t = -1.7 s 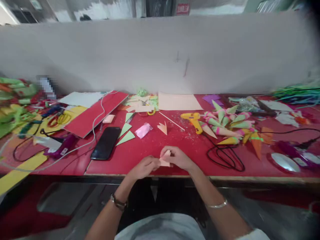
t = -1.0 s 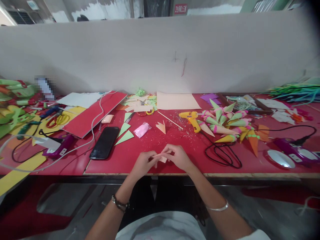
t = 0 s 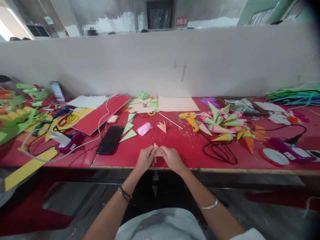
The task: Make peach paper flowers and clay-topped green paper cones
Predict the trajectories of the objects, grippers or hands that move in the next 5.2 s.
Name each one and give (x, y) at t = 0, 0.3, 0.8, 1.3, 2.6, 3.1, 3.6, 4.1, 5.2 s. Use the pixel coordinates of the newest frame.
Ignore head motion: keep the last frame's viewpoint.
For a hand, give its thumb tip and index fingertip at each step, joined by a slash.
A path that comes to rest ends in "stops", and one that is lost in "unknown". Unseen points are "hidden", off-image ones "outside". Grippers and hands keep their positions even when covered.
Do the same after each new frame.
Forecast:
folded peach paper petal: (157, 151) (159, 151) (158, 150) (154, 150) (163, 148) (154, 145) (149, 143) (156, 142) (161, 159)
left hand: (158, 148)/(156, 157) (159, 150)/(157, 158) (159, 150)/(158, 154) (152, 152)/(151, 141) (155, 146)/(159, 149) (152, 147)/(153, 148) (149, 148)/(149, 148) (153, 148)/(152, 150) (160, 166)/(164, 158)
right hand: (160, 149)/(159, 154) (162, 150)/(161, 155) (162, 151)/(161, 156) (201, 154)/(199, 154) (203, 156)/(200, 157) (159, 149)/(158, 142) (154, 146)/(152, 147) (157, 147)/(157, 147) (165, 158)/(164, 159)

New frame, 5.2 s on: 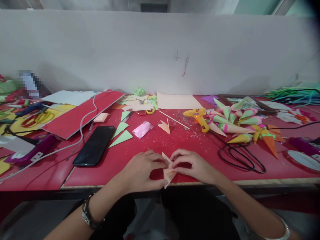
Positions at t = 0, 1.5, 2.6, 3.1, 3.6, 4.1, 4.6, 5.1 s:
left hand: (167, 183)/(172, 169) (163, 163)/(165, 157) (166, 187)/(168, 167) (169, 178)/(167, 166) (163, 164)/(164, 155) (167, 189)/(169, 169) (170, 170)/(162, 176) (163, 164)/(160, 170)
right hand: (174, 169)/(171, 170) (172, 164)/(176, 166) (176, 172)/(174, 172) (174, 166)/(175, 170) (169, 164)/(176, 168) (180, 166)/(174, 169) (177, 166)/(180, 170) (173, 163)/(178, 167)

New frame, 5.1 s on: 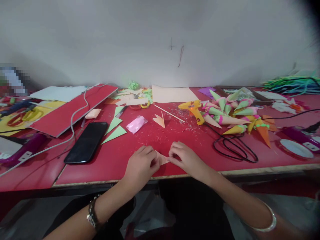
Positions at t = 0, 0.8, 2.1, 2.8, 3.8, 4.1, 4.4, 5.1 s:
folded peach paper petal: (162, 159) (159, 155) (167, 167) (167, 154) (143, 138) (142, 137) (140, 133) (141, 128)
folded peach paper petal: (159, 121) (159, 121) (159, 121) (159, 121) (159, 121) (159, 121) (157, 126) (149, 126)
thin wooden stick: (169, 113) (169, 113) (169, 113) (169, 113) (161, 114) (159, 114) (153, 120) (164, 111)
left hand: (156, 159)/(154, 165) (161, 198)/(167, 162) (166, 161)/(158, 173) (167, 153)/(150, 164) (142, 137)/(141, 140) (144, 134)/(138, 137) (140, 130)/(138, 133) (143, 120)/(142, 132)
right hand: (167, 157)/(172, 161) (166, 156)/(171, 160) (169, 162)/(170, 170) (176, 155)/(171, 161) unknown

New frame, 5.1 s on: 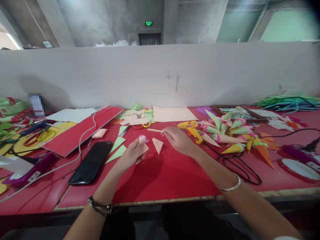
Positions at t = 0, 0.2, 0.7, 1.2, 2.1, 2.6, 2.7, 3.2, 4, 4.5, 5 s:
folded peach paper petal: (144, 148) (144, 143) (151, 145) (154, 144) (157, 148) (158, 151) (158, 151) (157, 150) (159, 148) (158, 148) (153, 148)
thin wooden stick: (164, 132) (159, 141) (167, 144) (170, 143) (171, 149) (170, 153) (170, 153) (172, 154) hidden hidden (177, 153)
left hand: (146, 141)/(145, 152) (145, 141)/(143, 151) (151, 148)/(154, 149) (153, 150)/(154, 152) (156, 156)/(153, 160) (152, 156)/(151, 169) (152, 156)/(152, 167) (150, 149)/(149, 162) (154, 147)/(154, 162) (152, 146)/(153, 161) (149, 145)/(150, 159)
right hand: (165, 133)/(161, 136) (162, 142)/(158, 141) (156, 150)/(154, 149) (156, 150)/(156, 152) (158, 154)/(155, 156) (156, 157)/(150, 157) (156, 157)/(149, 158) (156, 155)/(150, 153) (156, 153)/(153, 158) (156, 152)/(152, 156) (158, 152)/(152, 149)

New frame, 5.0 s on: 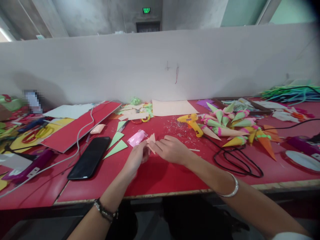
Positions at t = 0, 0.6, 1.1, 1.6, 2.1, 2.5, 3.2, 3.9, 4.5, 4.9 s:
folded peach paper petal: (151, 143) (153, 146) (151, 145) (150, 145) (150, 145) (151, 142) (150, 141) (148, 141) (150, 141) (142, 134)
folded peach paper petal: (149, 139) (149, 139) hidden hidden hidden hidden (163, 135) (164, 135) hidden hidden
thin wooden stick: (175, 147) (170, 147) (172, 147) (175, 143) (173, 143) (174, 142) (166, 143) (166, 144) (160, 136) (168, 129)
left hand: (147, 140)/(148, 154) (148, 145)/(142, 157) (148, 143)/(145, 155) (149, 142)/(144, 157) (149, 146)/(142, 159) (148, 142)/(147, 155) (143, 144)/(143, 143) (143, 144)/(142, 143) (156, 143)/(156, 147) (144, 138)/(143, 147)
right hand: (156, 147)/(149, 144) (154, 149)/(148, 147) (154, 147)/(150, 147) (156, 146)/(152, 145) (153, 149)/(155, 147) (155, 145)/(156, 144) (150, 148)/(151, 144) (150, 147)/(147, 136) (151, 136)/(154, 136) (160, 131)/(159, 127)

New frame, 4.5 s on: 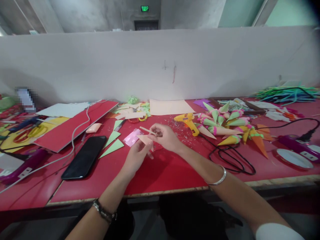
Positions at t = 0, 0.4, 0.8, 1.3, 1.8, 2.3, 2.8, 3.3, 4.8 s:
folded peach paper petal: (146, 140) (138, 133) (136, 133) (134, 132) (131, 131) (134, 133) (133, 133) (139, 137) (155, 133)
thin wooden stick: (156, 135) (165, 128) (160, 134) (159, 137) (160, 133) (159, 135) (160, 134) (160, 130) (175, 132)
left hand: (152, 142)/(152, 145) (140, 137)/(139, 146) (137, 137)/(136, 146) (133, 137)/(134, 145) (134, 137)/(132, 144) (138, 140)/(136, 145) (137, 139)/(135, 145) (138, 141)/(135, 147) unknown
right hand: (147, 135)/(150, 135) (156, 130)/(156, 126) (158, 135)/(158, 136) (160, 139)/(157, 140) (159, 134)/(157, 136) (153, 139)/(150, 135) (157, 137)/(155, 139) (157, 130)/(154, 130) (156, 136)/(160, 139)

